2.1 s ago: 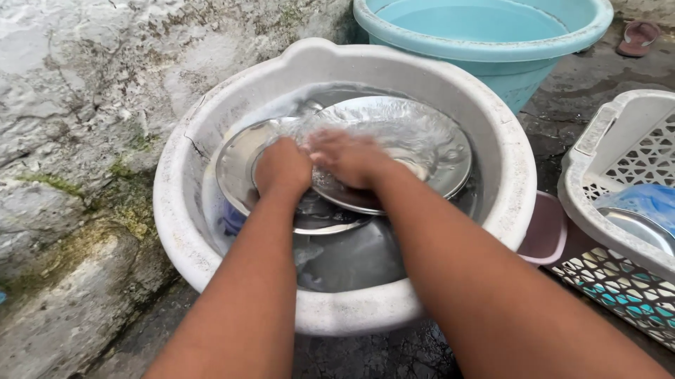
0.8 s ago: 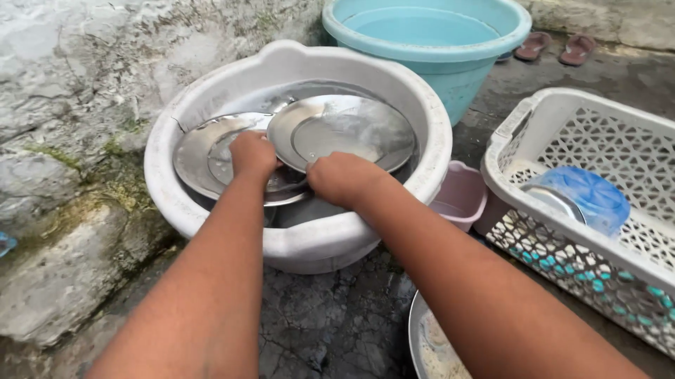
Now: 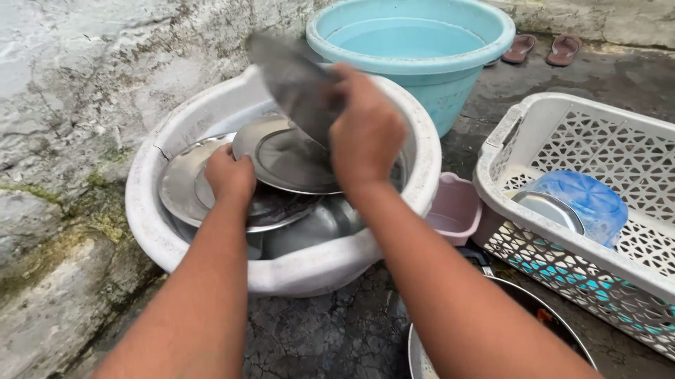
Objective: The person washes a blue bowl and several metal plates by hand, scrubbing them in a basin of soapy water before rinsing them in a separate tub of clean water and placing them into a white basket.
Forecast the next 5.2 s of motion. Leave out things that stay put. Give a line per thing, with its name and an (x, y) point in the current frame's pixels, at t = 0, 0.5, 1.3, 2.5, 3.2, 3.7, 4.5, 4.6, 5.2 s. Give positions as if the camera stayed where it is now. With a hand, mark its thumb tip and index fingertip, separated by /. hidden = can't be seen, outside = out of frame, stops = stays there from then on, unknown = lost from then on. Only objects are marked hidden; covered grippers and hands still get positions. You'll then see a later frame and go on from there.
round steel plate: (301, 89) (315, 132) (259, 140) (292, 150) (297, 148) (309, 153) (303, 151) (303, 151) (259, 140)
left hand: (253, 158)/(244, 150) (253, 161)/(246, 134) (196, 146)/(198, 148) (218, 145)/(224, 155) (228, 149)/(239, 153) (235, 150)/(242, 157) (225, 147)/(231, 154) (225, 147)/(229, 155) (178, 145)/(193, 146)
right hand: (350, 99)/(328, 74) (379, 152)/(379, 151) (373, 144)/(361, 153) (348, 117)/(349, 114) (237, 145)/(240, 151) (258, 146)/(251, 138) (251, 141)/(250, 121) (241, 155)/(227, 139) (239, 185)/(223, 131)

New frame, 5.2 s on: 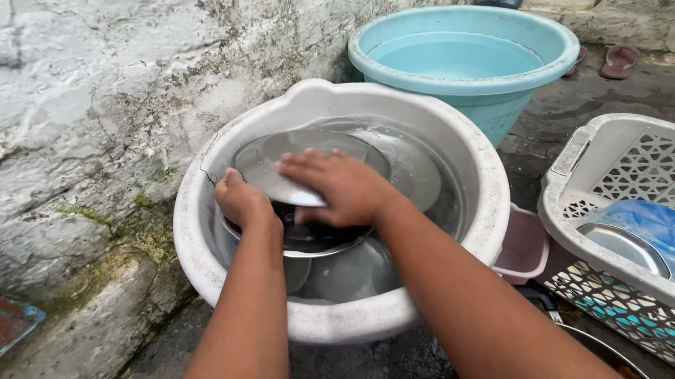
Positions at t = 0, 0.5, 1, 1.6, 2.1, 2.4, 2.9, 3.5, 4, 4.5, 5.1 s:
round steel plate: (311, 168) (395, 122) (344, 169) (336, 176) (353, 180) (338, 173) (339, 143) (429, 70) (474, 44) (469, 70) (435, 77)
left hand: (227, 172)/(240, 171) (287, 170)/(285, 164) (293, 184)/(274, 168) (277, 192)/(261, 168) (290, 191)/(274, 168) (280, 169)/(263, 138) (271, 126)/(250, 101) (384, 78)/(380, 71) (437, 43)/(432, 51) (418, 89)/(412, 87) (396, 92)/(389, 88)
right hand: (294, 220)/(280, 163) (436, 129)/(446, 123) (398, 171)/(417, 166) (438, 150)/(432, 145) (321, 197)/(304, 181) (368, 175)/(374, 158) (416, 145)/(411, 154) (504, 72)/(509, 64) (544, 32)/(529, 58) (494, 83)/(503, 81) (479, 89)/(469, 77)

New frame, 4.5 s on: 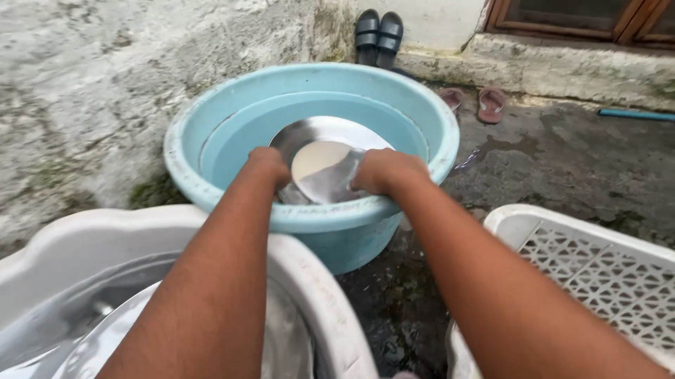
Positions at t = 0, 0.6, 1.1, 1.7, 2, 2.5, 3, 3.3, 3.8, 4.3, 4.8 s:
round steel plate: (330, 161) (300, 160) (310, 163) (315, 158) (308, 162) (307, 174) (304, 158) (303, 166) (312, 190) (380, 307) outside
left hand: (279, 178)/(274, 174) (256, 177)/(250, 170) (278, 181)/(262, 174) (288, 182)/(271, 177) (281, 183)/(275, 172) (270, 185)/(283, 161) (295, 177)/(283, 152) (294, 181)/(248, 115) (265, 240)/(195, 163) (229, 296)/(194, 225) outside/(387, 310)
right hand: (353, 193)/(368, 182) (348, 180)/(337, 161) (351, 209)/(320, 174) (333, 186)/(336, 188) (317, 197)/(310, 193) (345, 189)/(339, 185) (332, 160)/(330, 159) (342, 161)/(334, 160) (376, 218)/(358, 212) outside outside

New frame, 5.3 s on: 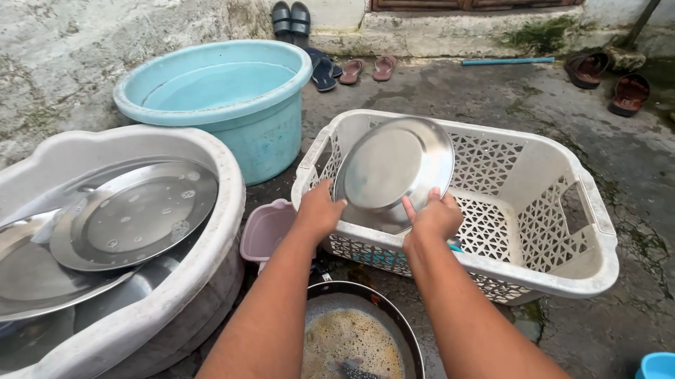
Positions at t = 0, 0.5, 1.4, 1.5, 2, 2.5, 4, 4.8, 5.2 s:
round steel plate: (393, 174) (388, 195) (389, 193) (385, 193) (391, 187) stops
round steel plate: (135, 214) (135, 214) (135, 214) (135, 214) (135, 214) (135, 214) (138, 210) (122, 230) (106, 228)
left hand: (344, 196)/(329, 177) (369, 229)/(350, 206) (382, 241)/(344, 213) (367, 235)/(332, 210) (207, 202)/(187, 176) (85, 255)/(22, 248) (99, 221)/(103, 210) (135, 229)/(132, 222) (143, 223)/(147, 209)
right hand: (438, 183)/(426, 180) (415, 205)/(418, 201) (392, 200)/(384, 196) (378, 193)/(368, 191) (204, 176)/(197, 167) (165, 254)/(176, 241) (135, 204)/(129, 199) (185, 180)/(198, 181) (177, 187)/(191, 187)

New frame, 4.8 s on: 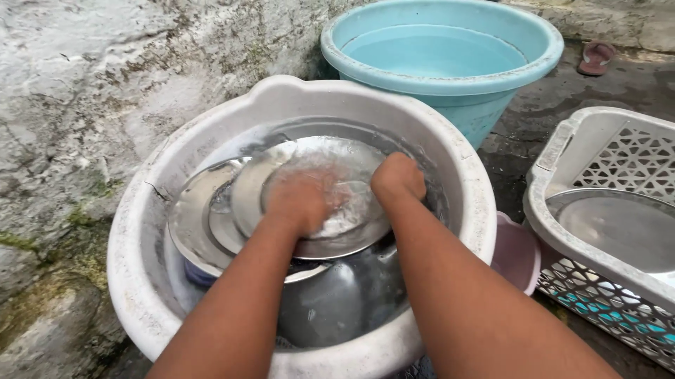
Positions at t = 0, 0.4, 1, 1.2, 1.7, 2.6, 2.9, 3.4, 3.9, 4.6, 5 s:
round steel plate: (316, 196) (310, 191) (320, 142) (315, 133) (297, 169) (325, 183) (332, 183) (340, 190) (311, 177) (279, 110) (305, 138)
left hand: (333, 200)/(322, 189) (352, 200)/(346, 182) (263, 168)/(233, 149) (253, 153)/(241, 158) (219, 154)/(217, 156) (250, 171)/(240, 170) (252, 165)/(244, 165) (261, 166)/(257, 173) (243, 161)/(239, 165) (173, 139)/(199, 135) (224, 142)/(236, 144)
right hand: (387, 160)/(392, 162) (382, 166)/(389, 170) (400, 108)/(399, 118) (395, 92)/(390, 101) (423, 165)/(406, 160) (286, 193)/(295, 172) (292, 177)/(310, 152) (276, 196)/(281, 164) (336, 168)/(371, 152) (286, 137)/(300, 129) (382, 115)/(366, 116)

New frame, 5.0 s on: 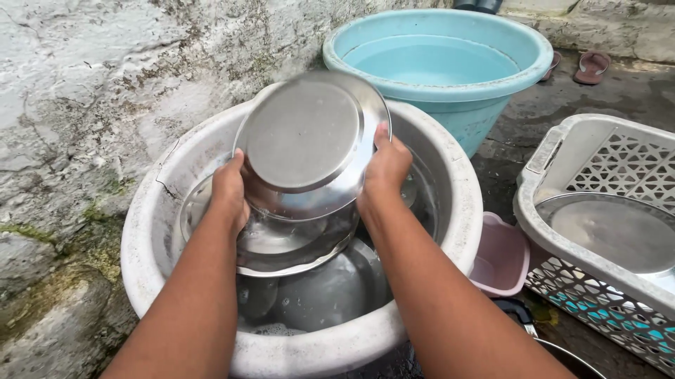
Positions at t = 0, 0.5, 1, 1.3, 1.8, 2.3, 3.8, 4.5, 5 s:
round steel plate: (311, 144) (298, 179) (315, 179) (313, 183) (323, 187) (326, 191) (337, 185) (321, 183) (320, 179)
left hand: (235, 149)/(246, 151) (219, 156)/(231, 157) (238, 161)/(241, 174) (239, 158)/(244, 175) (245, 164)/(250, 178) (253, 163)/(255, 176) (258, 160)/(261, 171) (250, 164)/(254, 177) (245, 164)/(248, 174)
right hand: (384, 121)/(369, 122) (402, 140)/(383, 141) (273, 168)/(263, 171) (314, 164)/(332, 150) (375, 146)/(369, 145) (317, 157)/(320, 148) (364, 143)/(368, 145) (272, 164)/(266, 161) (358, 146)/(357, 151)

